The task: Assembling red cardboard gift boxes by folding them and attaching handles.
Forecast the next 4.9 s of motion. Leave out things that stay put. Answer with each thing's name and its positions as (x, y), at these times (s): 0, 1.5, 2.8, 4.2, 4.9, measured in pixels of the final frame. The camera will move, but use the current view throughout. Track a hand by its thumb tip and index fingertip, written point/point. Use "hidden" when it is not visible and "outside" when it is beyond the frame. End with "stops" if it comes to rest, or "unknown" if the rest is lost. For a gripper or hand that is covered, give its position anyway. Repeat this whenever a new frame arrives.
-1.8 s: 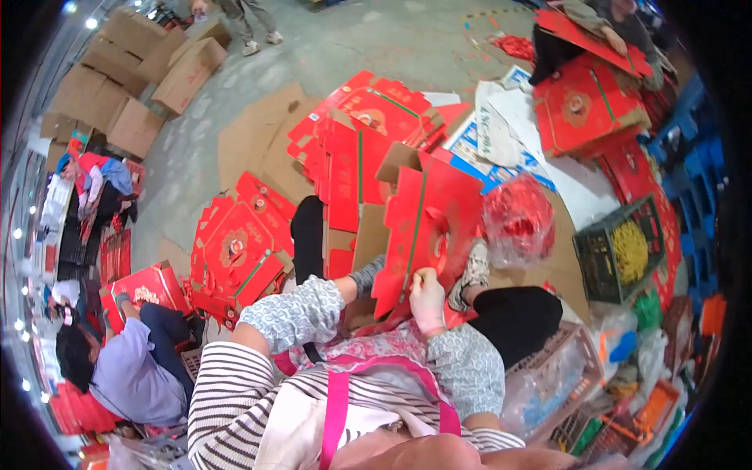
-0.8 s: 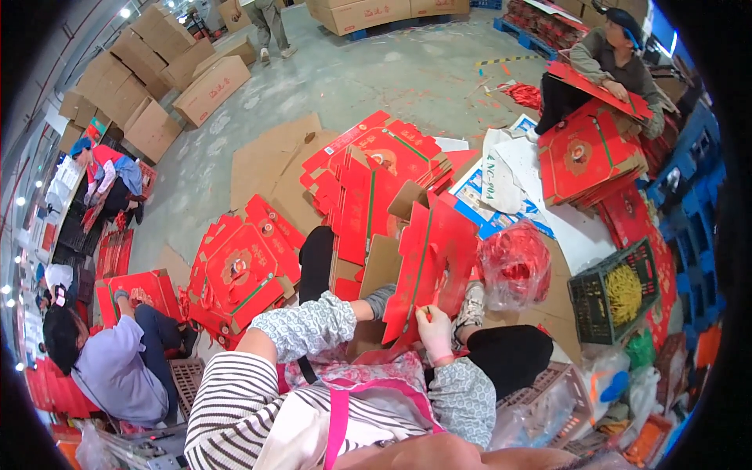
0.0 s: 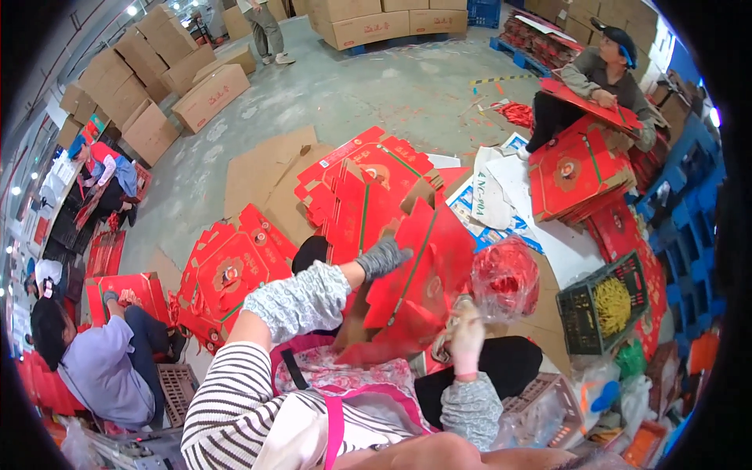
red cardboard gift box: (414, 280) (408, 245) (445, 283) (438, 278) (432, 280)
red ribbon handle: hidden (487, 306) hidden hidden (447, 272)
left hand: (402, 257)/(407, 251) (390, 224)/(397, 235) (426, 266)/(445, 261) (433, 265)/(440, 255) (427, 267)/(429, 257)
right hand: (463, 311)/(459, 307) (521, 273)/(513, 265) (502, 229)/(500, 221) (447, 270)/(454, 259) (443, 274)/(448, 274)

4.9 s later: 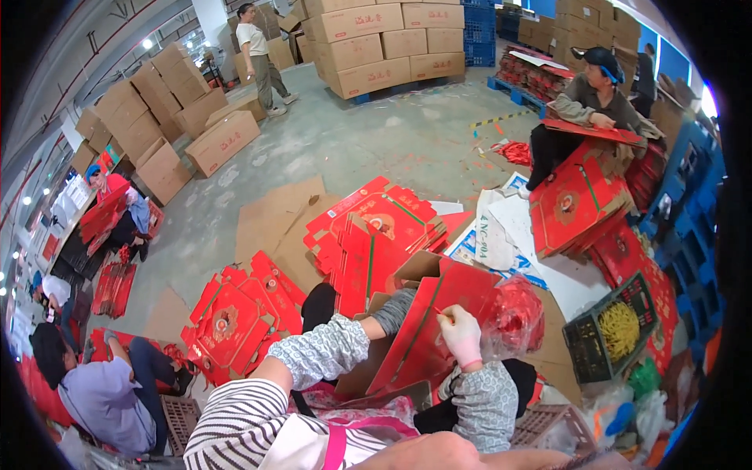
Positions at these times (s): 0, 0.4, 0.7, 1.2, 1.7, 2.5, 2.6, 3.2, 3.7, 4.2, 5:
red cardboard gift box: (432, 323) (429, 328) (424, 328) (416, 320) (412, 328) (414, 328) (416, 328) (420, 323) (420, 326) (403, 323) (410, 320)
red ribbon handle: (447, 315) (454, 318) (482, 331) (500, 326) (485, 347) (426, 332) (430, 333) (430, 331) (428, 337) (425, 338) (428, 330)
left hand: (428, 311)/(430, 302) (423, 314)/(426, 304) (413, 318)/(419, 307) (389, 331)/(394, 326) (385, 334)/(390, 334) (386, 361)/(391, 358) (390, 357)/(395, 356) (399, 359)/(401, 358) (401, 368)/(403, 359) (404, 367)/(409, 363) (377, 365)/(382, 355)
right hand: (442, 317)/(447, 317) (461, 313)/(456, 310) (519, 332)/(515, 327) (590, 359)/(591, 340) (565, 397)/(553, 398) (406, 362)/(408, 361) (404, 362)/(406, 361) (406, 358)/(412, 361) (404, 370)/(411, 368) (400, 371)/(400, 370) (416, 367)/(417, 370)

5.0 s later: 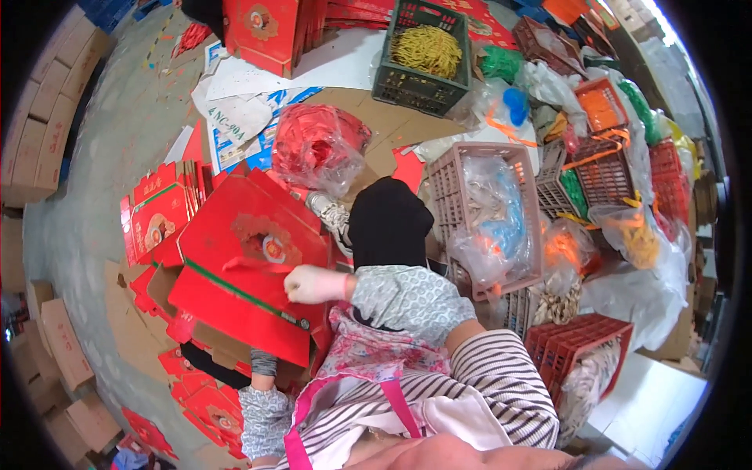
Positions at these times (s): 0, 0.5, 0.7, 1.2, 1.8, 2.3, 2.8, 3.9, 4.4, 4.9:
red cardboard gift box: (253, 258) (233, 270) (194, 316) (145, 447) (232, 427) stops
red ribbon handle: (259, 266) (252, 260) (177, 284) hidden hidden hidden hidden hidden hidden hidden
red ribbon handle: hidden hidden hidden hidden hidden hidden (334, 135) (239, 261) (233, 285) (281, 295)
left hand: (281, 322)/(273, 311) (270, 317)/(264, 308) (186, 343)/(192, 335) (192, 454)/(187, 449) (181, 349)/(173, 347) (201, 334)/(185, 329) (198, 326)/(185, 320) (253, 266)/(258, 256) (223, 281)/(233, 278) (290, 293)/(304, 294)
right hand: (293, 297)/(297, 296) (288, 297)/(284, 297) (295, 233)/(287, 231) (291, 223)/(287, 224) (291, 306)/(281, 294) (332, 148)/(331, 131) (335, 131)/(339, 133) (229, 238)/(226, 237) (299, 163)/(303, 157) (248, 285)/(256, 299)

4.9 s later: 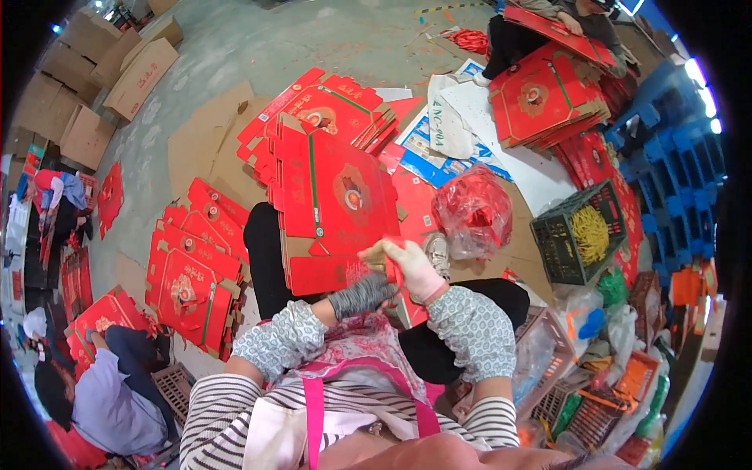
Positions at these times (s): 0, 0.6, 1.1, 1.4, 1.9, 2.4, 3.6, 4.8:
red cardboard gift box: (338, 206) (338, 206) (338, 206) (338, 206) (346, 214) (364, 217) (383, 247) (407, 250)
red ribbon handle: (392, 273) (410, 283) (416, 288) (452, 275) (436, 255) (437, 252) hidden hidden
left hand: (395, 278)/(400, 289) (370, 331)/(373, 327) (357, 339)/(361, 327) (347, 259)/(349, 241) (289, 155)/(286, 154) (327, 158)/(328, 157) (360, 268)/(366, 242) (402, 259)/(417, 245)
right hand: (390, 242)/(377, 255) (458, 205)/(455, 208) (484, 201)/(470, 210) (479, 204)/(470, 211) (431, 220)/(434, 238) (442, 216)/(433, 209) (455, 174)/(450, 171) (578, 248)/(578, 247)

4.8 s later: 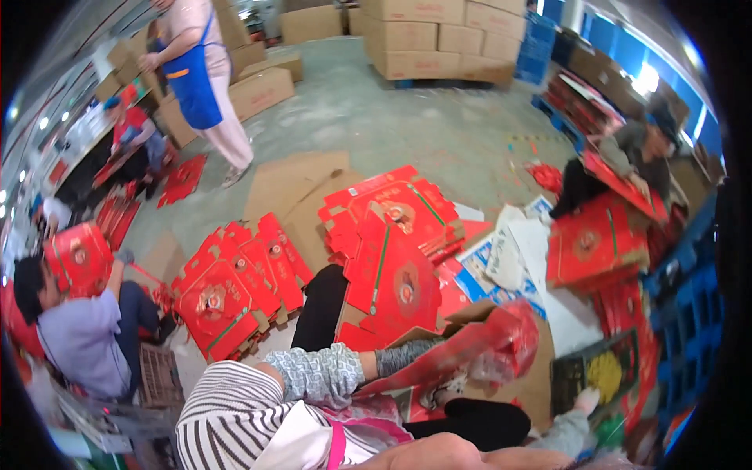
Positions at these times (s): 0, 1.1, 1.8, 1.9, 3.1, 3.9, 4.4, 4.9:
red cardboard gift box: (441, 352) (442, 346) (431, 332) (429, 326) (450, 328) (440, 333) (435, 333) (425, 327)
red ribbon handle: hidden hidden hidden hidden hidden (449, 327) (447, 328) (517, 356)
left hand: (437, 354)/(454, 347) (459, 356)/(470, 354) (416, 322)/(426, 317) (411, 323)/(423, 319) (412, 325)/(430, 323) (417, 317)/(429, 314) (417, 324)/(428, 315) (394, 314)/(404, 313)
right hand: (592, 388)/(593, 387) (544, 318)/(542, 322) (470, 331)/(467, 325) (462, 328)/(458, 325) (443, 325)/(446, 324) (455, 328)/(453, 327) (451, 332)/(451, 329) (593, 403)/(595, 386)

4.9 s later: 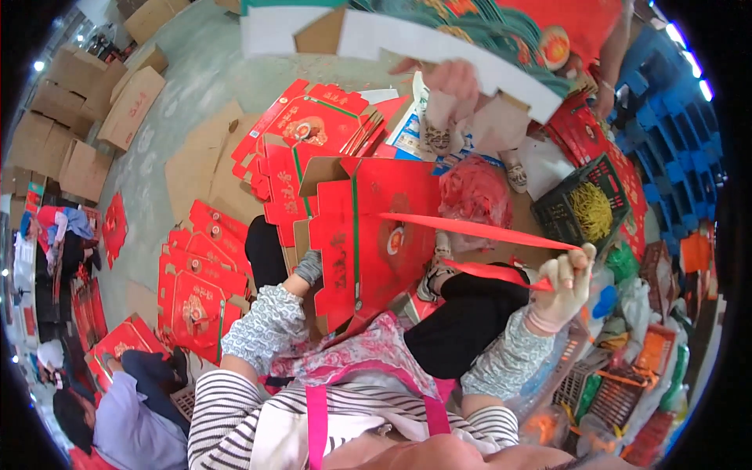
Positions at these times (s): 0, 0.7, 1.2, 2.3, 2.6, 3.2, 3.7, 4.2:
red ribbon handle: (482, 231) (376, 249) (389, 249) (385, 244) (384, 244) (383, 244) (390, 256) (386, 253)
left hand: (337, 237)/(347, 230) (331, 265)/(346, 267) (340, 272)/(350, 270) (347, 274)/(351, 272) (343, 271)/(348, 268) (346, 276)/(355, 276) (355, 294)/(358, 287) (344, 274)/(351, 269)
right hand: (593, 262)/(589, 241) (385, 284)/(376, 277) (374, 284)/(371, 281) (371, 284)/(372, 282) (369, 289)/(368, 283) (372, 285)/(373, 282) (381, 285)/(377, 281) (400, 280)/(400, 280)

